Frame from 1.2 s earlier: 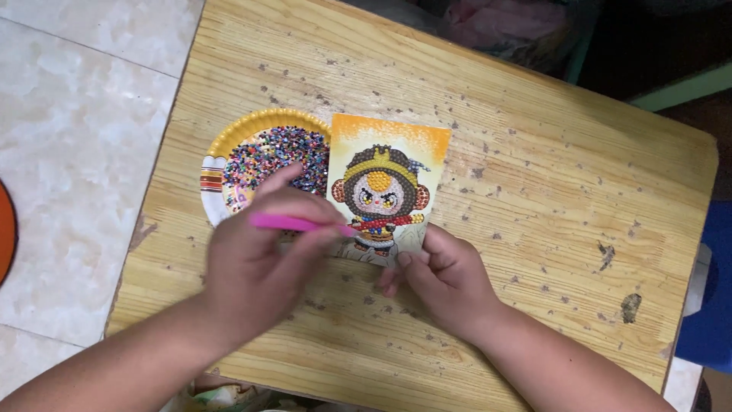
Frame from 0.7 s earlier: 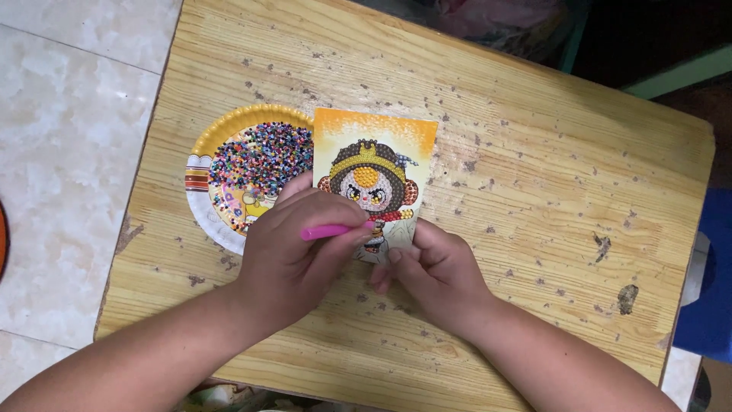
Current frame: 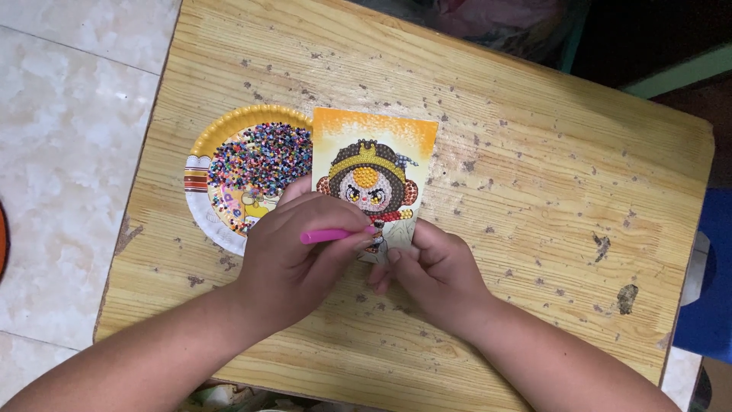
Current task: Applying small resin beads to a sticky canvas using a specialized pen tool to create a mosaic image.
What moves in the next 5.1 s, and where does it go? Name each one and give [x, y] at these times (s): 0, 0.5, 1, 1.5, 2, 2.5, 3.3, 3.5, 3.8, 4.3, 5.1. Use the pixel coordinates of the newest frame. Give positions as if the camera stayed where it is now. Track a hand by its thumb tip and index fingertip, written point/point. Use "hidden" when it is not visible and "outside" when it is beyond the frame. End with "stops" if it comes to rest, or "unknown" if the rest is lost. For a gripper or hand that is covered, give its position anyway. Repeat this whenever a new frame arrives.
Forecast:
pink applicator pen: [339, 233] [336, 232] [337, 230] [330, 229] [334, 228] [263, 209] [174, 219] [179, 220] [193, 227] stops
left hand: [366, 231]/[362, 234] [361, 231]/[362, 230] [362, 228]/[362, 228] [358, 230]/[356, 228] [357, 227]/[360, 225] [300, 208]/[307, 210] [201, 213]/[201, 218] [206, 217]/[204, 218] [223, 224]/[215, 221] [225, 222]/[218, 222] [230, 228]/[221, 225]

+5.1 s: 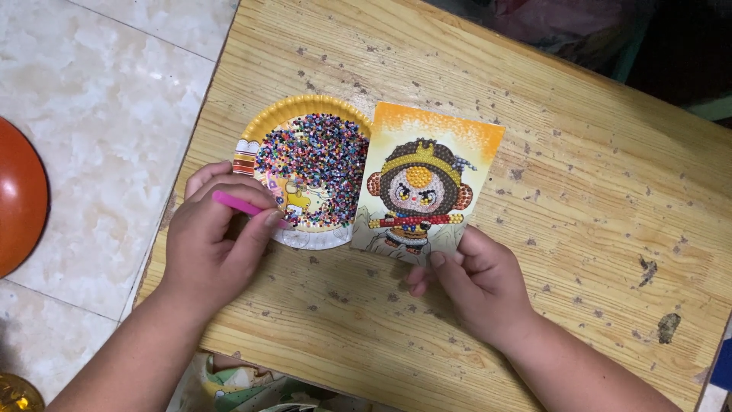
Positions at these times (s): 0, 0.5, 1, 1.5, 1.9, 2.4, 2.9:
pink applicator pen: [249, 208] [286, 218] [291, 217] [331, 246] [389, 254] stops
cartoon monkey mosaic canvas: [422, 182] [448, 176] [446, 177] [434, 177] stops
left hand: [280, 213]/[271, 210] [312, 219]/[309, 218] [316, 220]/[311, 218] [351, 245]/[367, 235] [407, 253]/[423, 243] [408, 250]/[424, 242] [411, 251]/[427, 238]
right hand: [435, 255]/[424, 260] [446, 245]/[436, 250] [446, 246]/[433, 246] [440, 246]/[426, 249] [439, 246]/[421, 243] stops

